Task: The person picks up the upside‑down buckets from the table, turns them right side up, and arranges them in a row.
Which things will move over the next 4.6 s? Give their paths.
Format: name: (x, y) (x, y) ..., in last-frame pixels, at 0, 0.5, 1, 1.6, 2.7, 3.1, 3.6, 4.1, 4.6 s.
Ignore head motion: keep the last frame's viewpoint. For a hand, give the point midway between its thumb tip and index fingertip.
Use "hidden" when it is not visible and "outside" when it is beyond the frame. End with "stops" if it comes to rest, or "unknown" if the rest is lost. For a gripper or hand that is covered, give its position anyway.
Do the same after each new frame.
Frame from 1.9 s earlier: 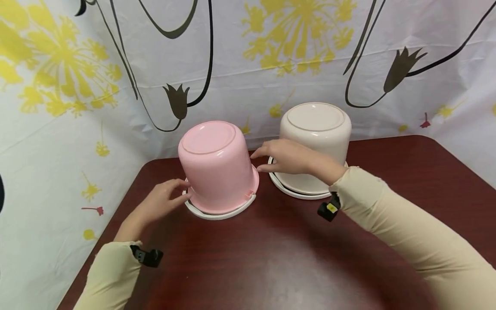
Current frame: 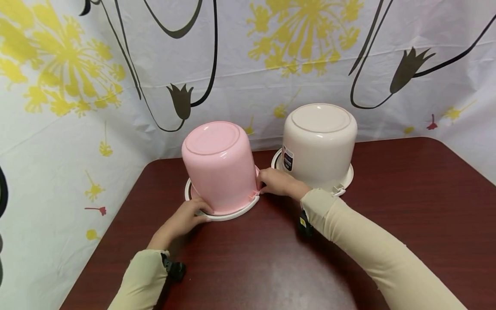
pink bucket: (221, 170) (220, 166) (220, 159) (214, 144) (220, 148) (222, 153) (222, 158) (213, 157) (207, 150)
left hand: (216, 216) (214, 212) (209, 204) (202, 188) (206, 163) (200, 156) (185, 152) (167, 151) (156, 145)
right hand: (265, 193) (264, 190) (263, 184) (261, 166) (265, 132) (262, 122) (253, 116) (255, 121) (257, 129)

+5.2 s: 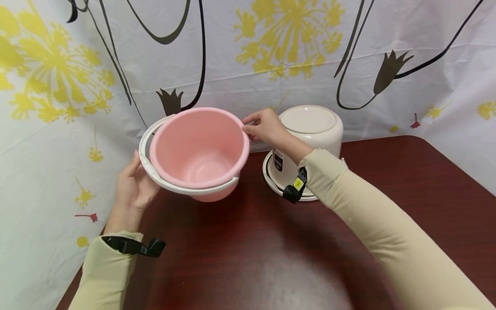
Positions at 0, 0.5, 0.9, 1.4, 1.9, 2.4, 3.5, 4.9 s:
pink bucket: (200, 155) (204, 164) stops
left hand: (151, 148) (154, 152) (155, 151) (157, 151) (158, 158) (167, 172) (173, 183) (262, 193)
right hand: (246, 126) (246, 129) (245, 130) (244, 129) (244, 130) (245, 131) (247, 128) (324, 164)

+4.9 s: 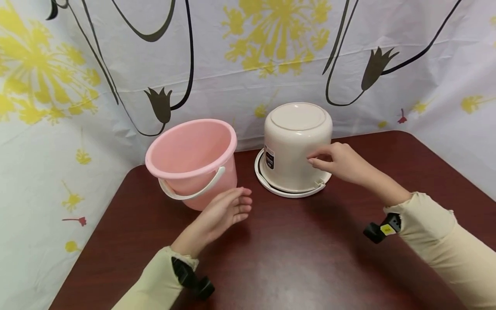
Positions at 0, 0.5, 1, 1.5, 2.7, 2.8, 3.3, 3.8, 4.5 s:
cream bucket: (297, 148) (297, 148) (297, 148) (297, 148) (297, 140) (297, 138) (300, 128) (302, 135) (310, 145)
left hand: (253, 191) (287, 179) (290, 182) (290, 194) (292, 182) (294, 181) (303, 169) (305, 155) (280, 143)
right hand: (314, 161) (333, 167) (337, 170) (336, 172) (338, 163) (340, 160) (351, 140) (358, 118) (350, 105)

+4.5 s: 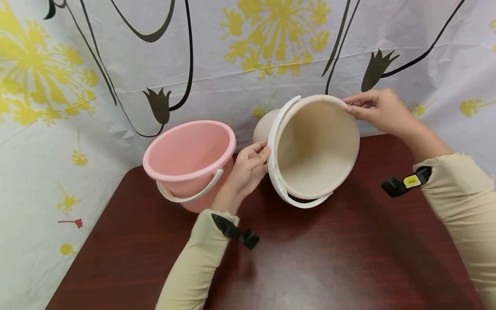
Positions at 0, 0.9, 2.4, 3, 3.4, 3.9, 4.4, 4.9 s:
cream bucket: (309, 146) (301, 138) (299, 153) stops
left hand: (278, 145) (256, 139) (253, 143) (254, 158) (258, 162) (258, 164) (258, 169) (258, 175)
right hand: (350, 107) (352, 120) (341, 119) (342, 119) (341, 119) (341, 119) (359, 113) (360, 132)

